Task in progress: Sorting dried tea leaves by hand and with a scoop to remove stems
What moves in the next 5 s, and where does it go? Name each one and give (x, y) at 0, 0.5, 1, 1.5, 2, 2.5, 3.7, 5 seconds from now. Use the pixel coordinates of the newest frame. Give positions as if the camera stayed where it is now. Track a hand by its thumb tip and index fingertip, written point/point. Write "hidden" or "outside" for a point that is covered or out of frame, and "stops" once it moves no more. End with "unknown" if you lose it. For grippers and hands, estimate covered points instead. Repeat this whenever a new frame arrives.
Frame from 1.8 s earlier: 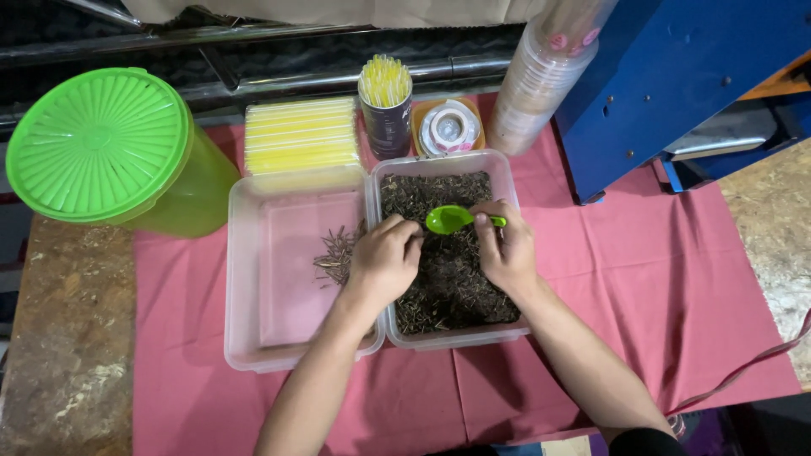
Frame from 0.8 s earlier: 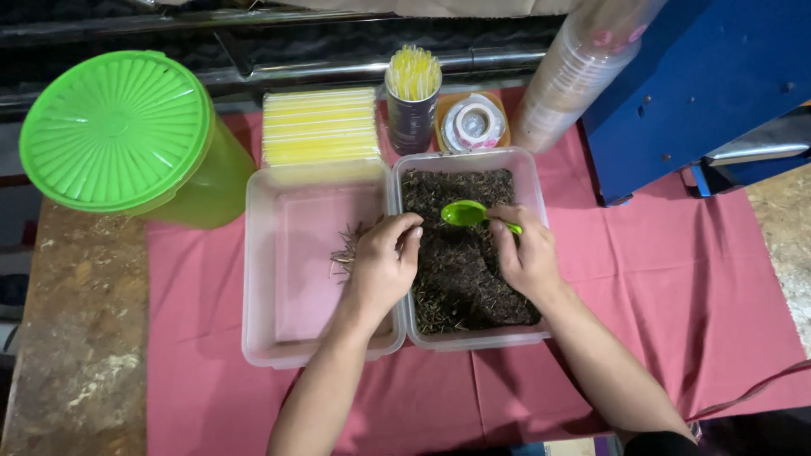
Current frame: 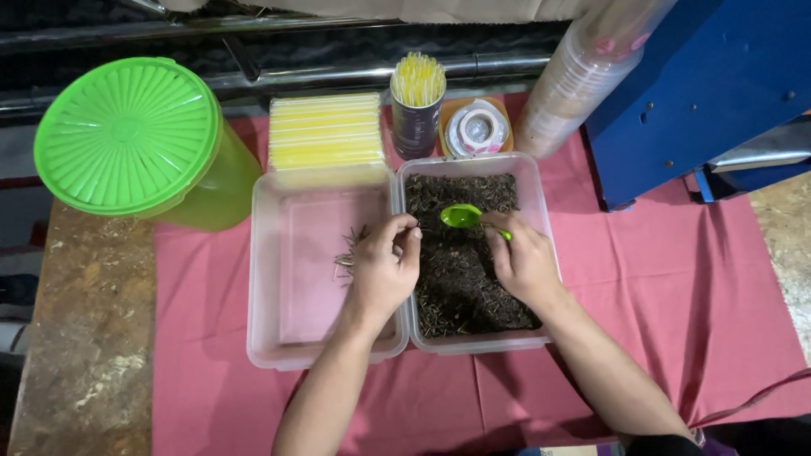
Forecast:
green plastic scoop: (469, 218) (461, 252) (484, 229) (485, 247) (486, 230) (487, 218) (473, 211) (478, 212)
left hand: (417, 232)/(417, 227) (422, 232)/(424, 225) (424, 234)/(427, 227) (423, 235)/(425, 228) (424, 234)/(426, 229) (424, 235)/(426, 230) (420, 245)/(422, 233) (355, 247)/(358, 238)
right hand: (489, 230)/(480, 222) (483, 251)/(471, 244) (511, 227)/(500, 222) (499, 228)/(497, 228) (511, 221)/(500, 222) (504, 222)/(497, 218) (489, 228)/(480, 219) (501, 225)/(490, 216)

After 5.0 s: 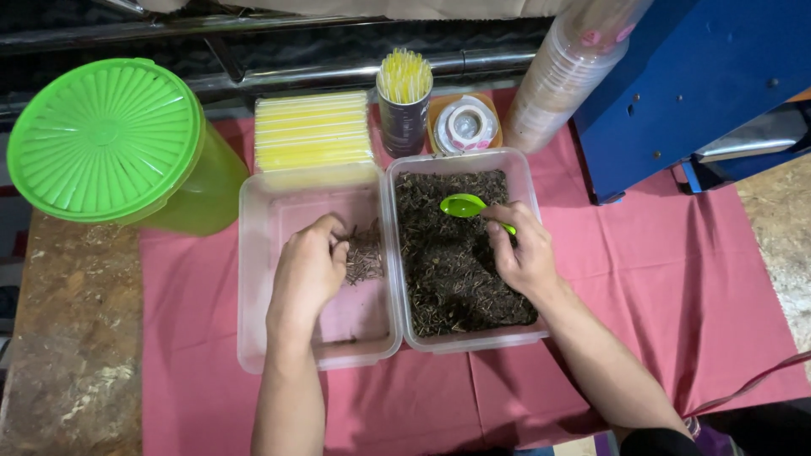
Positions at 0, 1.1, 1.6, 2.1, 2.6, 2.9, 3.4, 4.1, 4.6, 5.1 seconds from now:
green plastic scoop: (469, 208) (484, 237) (478, 249) (473, 250) (467, 240) (468, 248) (456, 238) (458, 231) (456, 238) (456, 240)
left hand: (345, 247)/(348, 238) (413, 261)/(404, 266) (416, 259)/(405, 265) (416, 258)/(406, 262) (414, 258)/(406, 262) (416, 260)/(406, 261) (415, 258)/(409, 257) stops
right hand: (492, 220)/(481, 211) (508, 216)/(498, 218) (483, 226)/(484, 227) (478, 231)/(478, 232) (484, 229)/(479, 229) (479, 236)/(477, 236) (471, 239)/(467, 236) (469, 231)/(467, 226) (465, 239)/(468, 233) (470, 233)/(467, 228)

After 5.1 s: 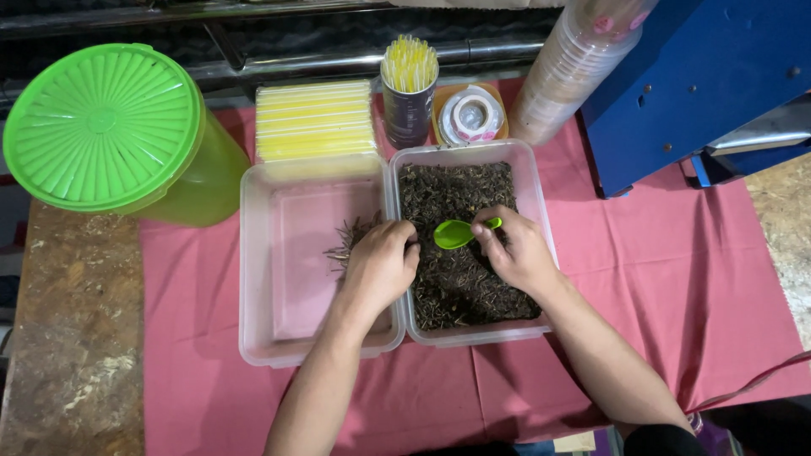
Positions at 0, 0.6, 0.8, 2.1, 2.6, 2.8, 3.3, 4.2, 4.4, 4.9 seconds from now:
green plastic scoop: (460, 233) (457, 235) (456, 235) (457, 238) (470, 222) (474, 216) (482, 204) (470, 213) (468, 218) (466, 280)
left hand: (418, 250)/(414, 244) (419, 250)/(423, 243) (419, 251)/(424, 243) (428, 245)/(420, 248) (424, 237)/(422, 241) (421, 236)/(422, 236) (384, 242)/(386, 237) (360, 241)/(366, 237) (359, 246)/(361, 243) (400, 280)/(404, 266)
right hand: (475, 226)/(472, 221) (475, 228)/(468, 225) (472, 229)/(466, 225) (481, 237)/(473, 235) (502, 220)/(490, 217) (509, 213)/(497, 210) (507, 205)/(501, 202) (482, 219)/(481, 214) (488, 220)/(485, 216) (476, 246)/(469, 261)

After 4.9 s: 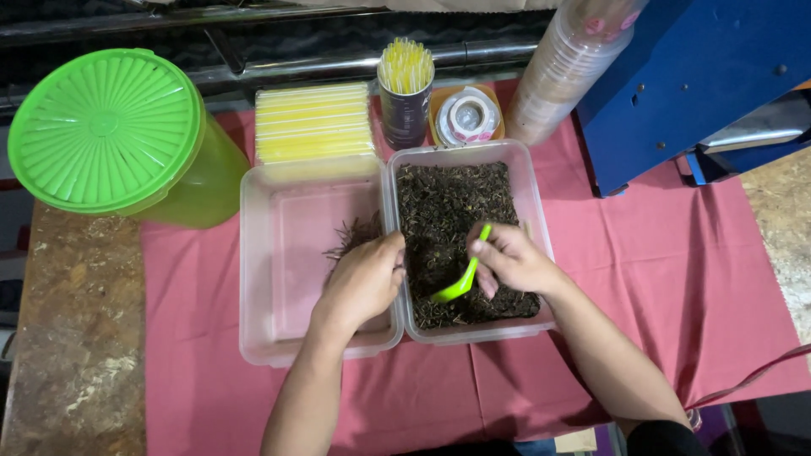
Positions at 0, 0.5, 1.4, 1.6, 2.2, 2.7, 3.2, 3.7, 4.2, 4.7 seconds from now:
green plastic scoop: (464, 279) (473, 229) (464, 267) (480, 239) (487, 283) (476, 266) (481, 228) (488, 205) (481, 210) (493, 214)
left hand: (399, 279)/(403, 265) (400, 275)/(396, 271) (408, 273)/(398, 269) (407, 274)/(397, 272) (407, 272)/(396, 264) (409, 275)/(397, 269) (408, 270)/(398, 267) (408, 264)/(405, 257) (439, 249)/(436, 241) (447, 253)/(449, 238)
right hand: (474, 245)/(467, 259) (498, 204)/(489, 215) (465, 240)/(467, 252) (501, 211)/(492, 220) (480, 243)/(476, 261) (471, 239)/(477, 246) (507, 200)/(496, 210) (525, 193)/(513, 198) (503, 207)/(498, 204) (520, 206)/(513, 207)

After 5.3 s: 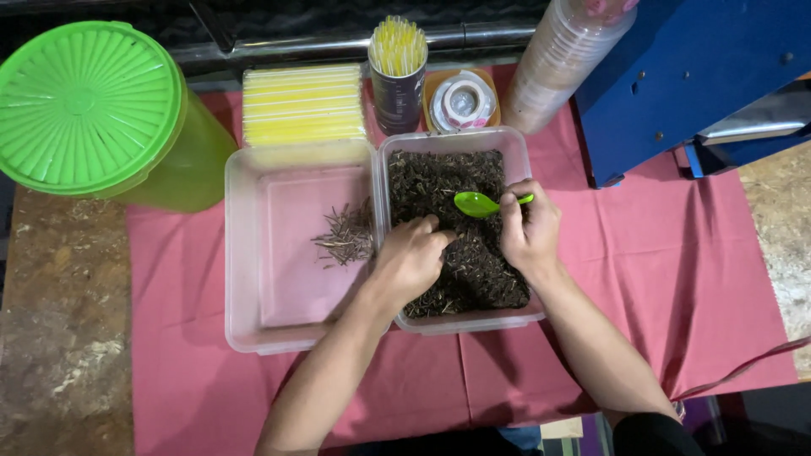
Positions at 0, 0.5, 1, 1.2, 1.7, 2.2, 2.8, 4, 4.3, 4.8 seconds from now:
pale tea stem: hidden hidden hidden (424, 227) (406, 212) (397, 207) (397, 211) (373, 212) (351, 221) hidden
left hand: (441, 250)/(450, 246) (434, 245)/(446, 244) (443, 232)/(440, 228) (419, 227)/(421, 225) (400, 206)/(399, 212) (387, 203)/(392, 206) (388, 208)/(398, 208) (364, 218)/(364, 206) (341, 225)/(351, 216) (350, 249)/(363, 242)
right hand: (510, 194)/(504, 200) (509, 190)/(502, 197) (513, 188)/(504, 196) (518, 191)/(509, 198) (509, 200)/(498, 204) (517, 190)/(504, 194) (522, 185)/(508, 184) (484, 198)/(483, 197) stops

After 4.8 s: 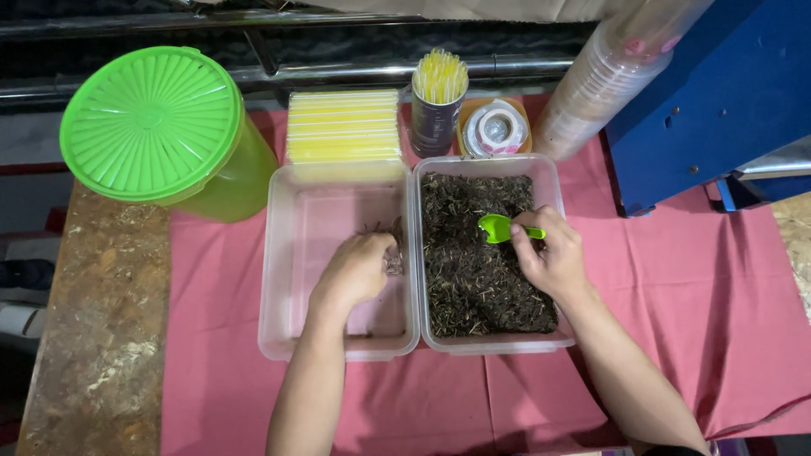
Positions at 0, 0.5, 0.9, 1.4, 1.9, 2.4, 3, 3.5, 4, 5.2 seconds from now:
green plastic scoop: (503, 229) (504, 234) (506, 235) (506, 236) (523, 215) (514, 216) (501, 204) (486, 240) (514, 219) (500, 216)
small pile of tea stems: (388, 251) (379, 249) (368, 236) (370, 236) (363, 240) stops
left hand: (381, 266)/(393, 261) (394, 269)/(396, 242) (390, 273)/(385, 244) (377, 268)/(371, 267) (455, 260)/(462, 255) (450, 271)/(444, 239) (451, 264)/(438, 210) (454, 263)/(439, 207) (455, 264)/(446, 229) (451, 256)/(442, 224)
right hand: (512, 224)/(511, 226) (518, 224)/(515, 224) (521, 223)/(517, 225) (521, 223)/(519, 224) (544, 217)/(537, 212) (529, 218)/(524, 213) (516, 219)/(507, 203) (500, 249)/(492, 242) (534, 219)/(528, 215) (513, 225)/(507, 214)

